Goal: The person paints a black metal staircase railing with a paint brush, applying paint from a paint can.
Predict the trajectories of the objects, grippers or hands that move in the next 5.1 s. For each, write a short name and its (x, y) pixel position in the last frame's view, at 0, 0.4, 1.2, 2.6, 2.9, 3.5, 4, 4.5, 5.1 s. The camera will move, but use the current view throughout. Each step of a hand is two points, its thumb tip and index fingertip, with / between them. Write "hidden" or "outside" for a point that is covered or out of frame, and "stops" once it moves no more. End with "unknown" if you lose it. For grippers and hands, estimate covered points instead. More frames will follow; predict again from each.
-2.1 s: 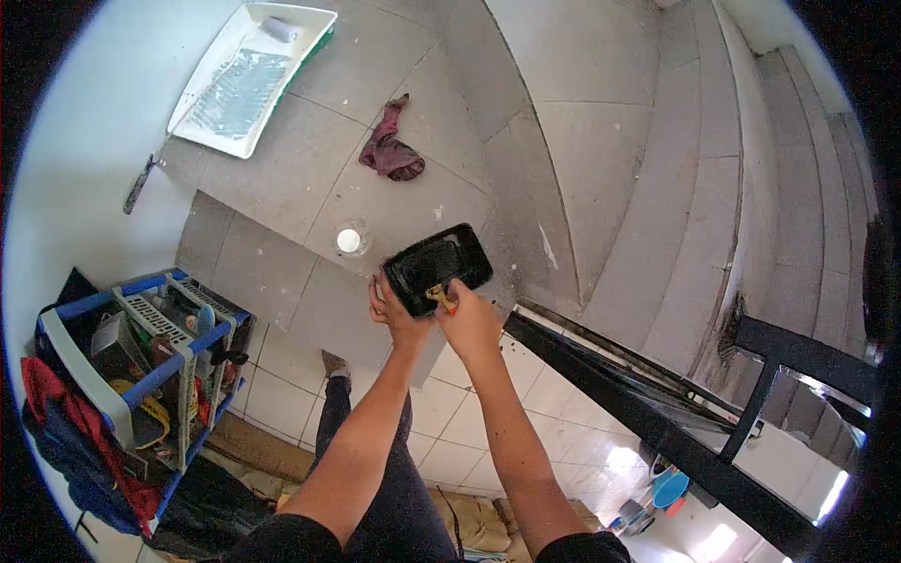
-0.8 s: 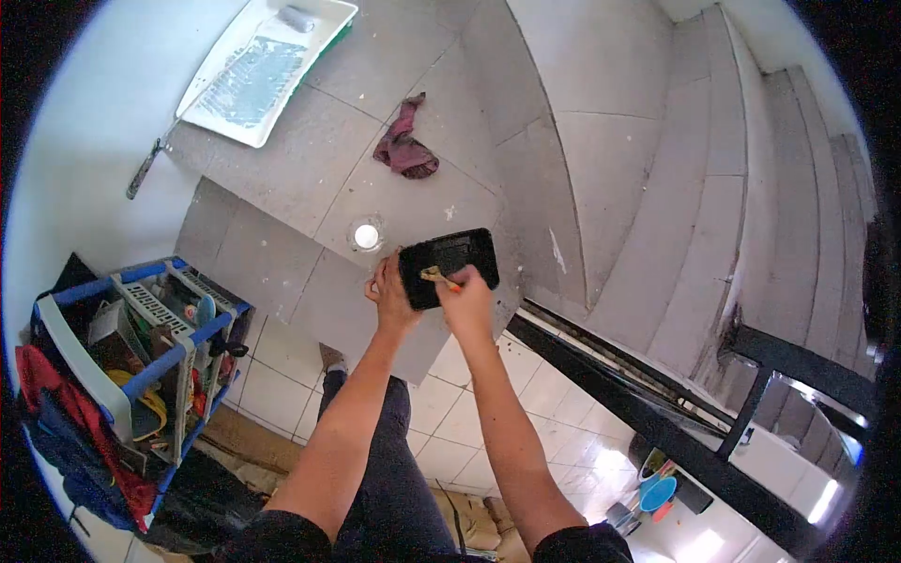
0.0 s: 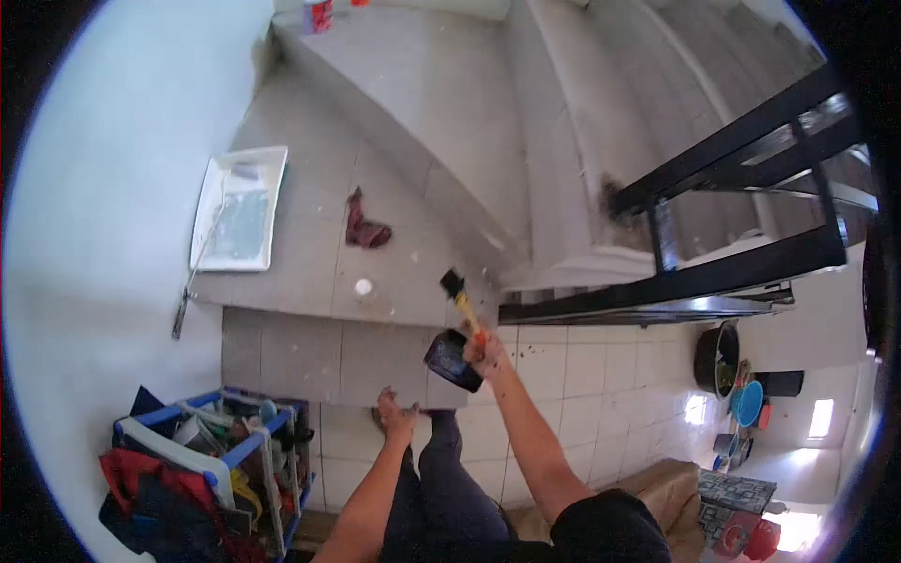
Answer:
yellow-handled paint brush: (463, 303) (489, 384) (498, 421) (635, 447) (680, 447) (746, 408) (780, 382) (814, 329) (825, 316)
left hand: (415, 405)/(390, 385) (398, 403)/(397, 400) (428, 411)/(431, 414) (492, 402)/(487, 404) (552, 415)/(548, 418) (656, 368)/(652, 372) (752, 362)/(745, 364) (788, 333)/(784, 333) (817, 336)/(810, 328)
right hand: (481, 318)/(466, 323) (504, 398)/(490, 404) (518, 435)/(505, 440) (622, 472)/(616, 460) (668, 466)/(665, 456) (740, 421)/(737, 413) (775, 392)/(773, 387) (812, 342)/(810, 335) (820, 331)/(822, 323)

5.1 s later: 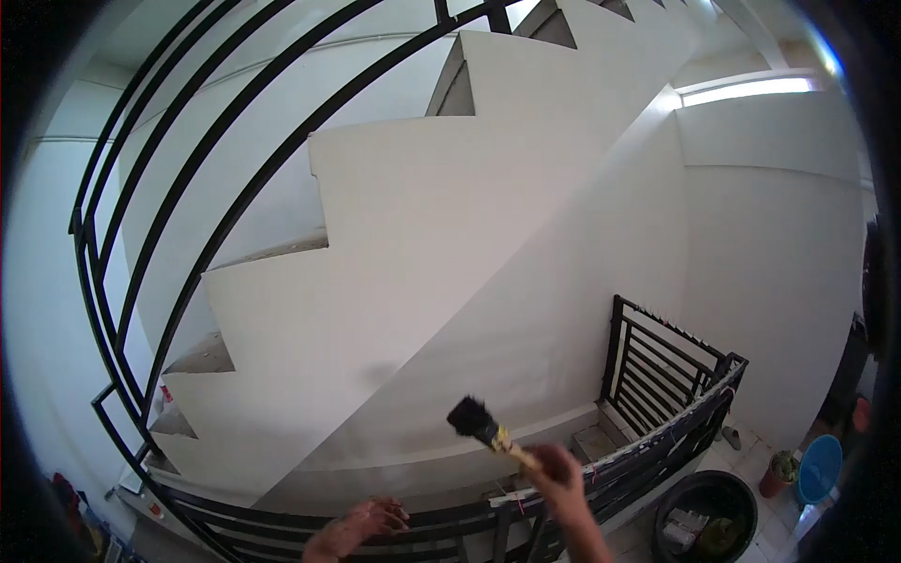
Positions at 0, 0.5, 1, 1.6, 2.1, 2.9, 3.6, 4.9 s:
yellow-handled paint brush: (496, 436) (506, 115) (488, 22) (471, 27) (466, 26) (464, 28) (462, 29) (408, 65)
left hand: (371, 509)/(398, 503) (377, 254)/(376, 234) (407, 101)/(397, 96) (370, 112)/(365, 110) (380, 111)/(375, 108) (389, 104)/(381, 100) (392, 107)/(381, 103) (329, 152)/(314, 145)
right hand: (527, 472)/(528, 450) (550, 135)/(549, 126) (504, 18)/(509, 18) (481, 26)/(484, 19) (477, 28)/(479, 27) (479, 29)/(483, 24) (474, 26)/(479, 26) (422, 71)/(418, 70)

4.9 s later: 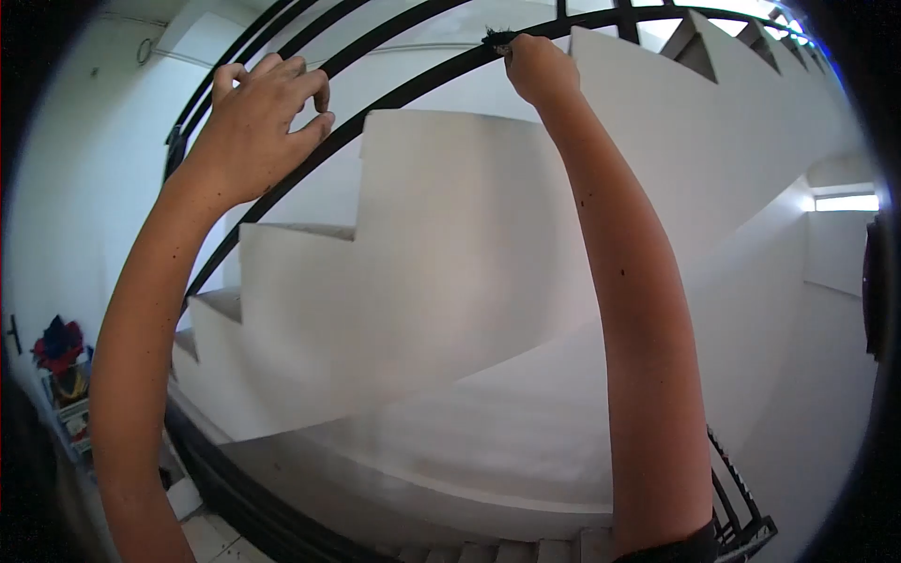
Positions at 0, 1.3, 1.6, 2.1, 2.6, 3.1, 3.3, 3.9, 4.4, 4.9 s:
black plastic paint tub: hidden (162, 478) (162, 478) (162, 478) (162, 478) (162, 478) (162, 478) (151, 468) (148, 447) (148, 447)
yellow-handled paint brush: (501, 44) (176, 518) (142, 468) (130, 454) (147, 461) (157, 457) (153, 446) (154, 461) (156, 444) (156, 444)
right hand: (516, 53)/(516, 53) (176, 516)/(173, 508) (140, 463)/(140, 458) (129, 448)/(132, 451) (148, 461)/(151, 467) (155, 461)/(158, 464) (154, 451)/(157, 452) (158, 468)/(159, 469) (153, 441)/(157, 442) (165, 390)/(170, 386)

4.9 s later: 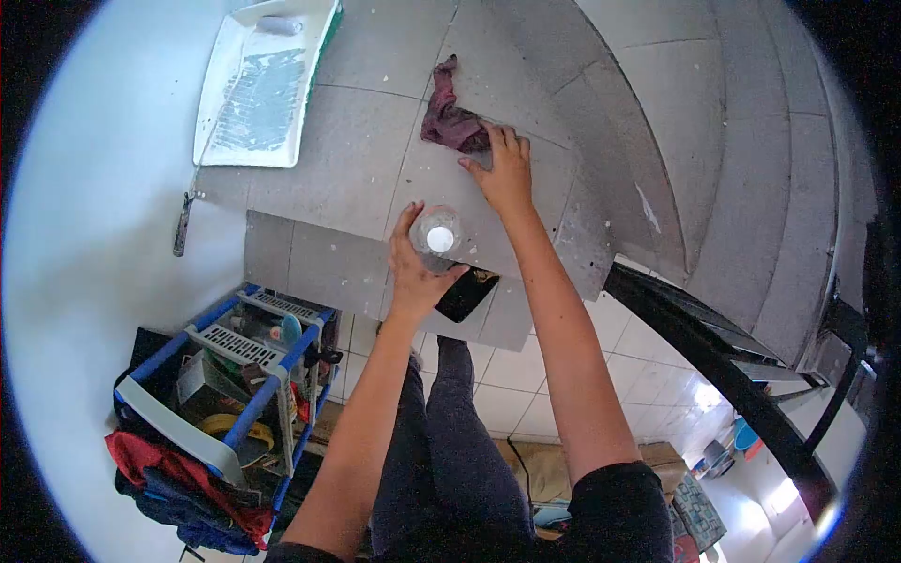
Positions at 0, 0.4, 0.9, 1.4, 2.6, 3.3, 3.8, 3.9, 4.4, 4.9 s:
clear plastic bottle with red label: (438, 232) (418, 242) (365, 438) outside hidden hidden hidden hidden hidden hidden
white bottle cap: (439, 239) (410, 243) (385, 398) hidden outside hidden hidden hidden hidden (509, 238)
maroon rag: (452, 121) (486, 133) (436, 445) hidden outside (508, 352) outside outside outside outside
left hand: (458, 260)/(417, 208) (446, 255)/(414, 217) (405, 429)/(354, 389) outside outside outside outside outside outside outside
right hand: (472, 156)/(487, 128) (493, 149)/(502, 128) (441, 459)/(416, 422) outside outside (510, 364)/(521, 330) unknown

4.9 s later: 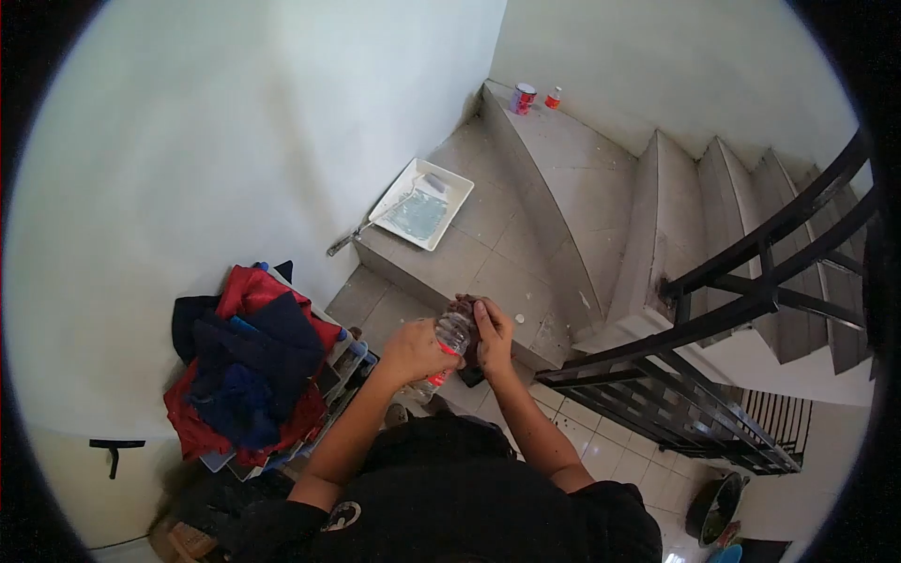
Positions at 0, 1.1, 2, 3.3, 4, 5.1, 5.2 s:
clear plastic bottle with red label: (445, 348) (460, 318) (526, 233) (660, 422) hidden hidden hidden
maroon rag: (469, 315) (475, 307) (528, 334) (638, 542) outside hidden hidden
left hand: (461, 364)/(435, 336) (465, 356)/(447, 330) (491, 297)/(485, 275) (569, 457)/(566, 451) (683, 506)/(679, 502) (750, 540)/(749, 539) (759, 545)/(759, 544)
right hand: (471, 307)/(460, 302) (486, 299)/(478, 299) (543, 324)/(533, 321) (652, 541)/(647, 533) outside outside outside

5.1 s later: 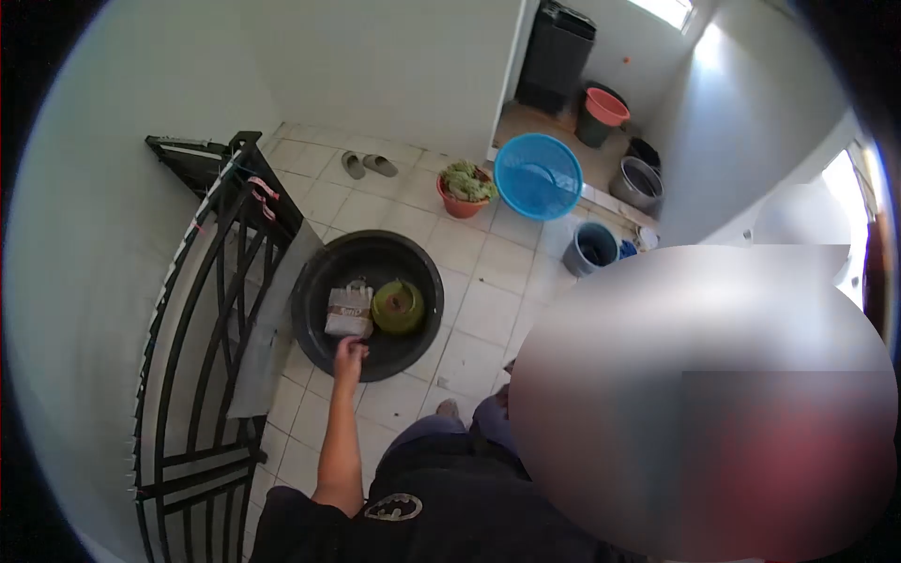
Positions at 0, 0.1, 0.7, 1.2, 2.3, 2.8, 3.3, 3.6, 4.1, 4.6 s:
maroon rag: hidden hidden hidden hidden (252, 111) (234, 121) (192, 152) (187, 174) (184, 233) (174, 284)
black metal gate with spikes: (204, 166) (204, 166) (204, 166) (204, 166) (192, 171) (182, 202) (168, 228) (165, 237) (158, 252) (145, 262)
left hand: (357, 345)/(359, 340) (398, 270)/(400, 266) (373, 182)/(371, 182) (297, 120)/(294, 122) (239, 187)/(235, 186) (204, 239)/(203, 238) (163, 280)/(167, 294) (153, 292)/(155, 305) (137, 307)/(139, 311) (124, 305)/(125, 307)
right hand: (534, 362)/(530, 360) (555, 305)/(550, 305) (438, 97)/(435, 101) (372, 71)/(370, 76) (244, 113)/(246, 117) (227, 125)/(229, 129) (188, 156)/(190, 159) (183, 179)/(185, 182) (178, 238)/(180, 241) (171, 288)/(175, 290)

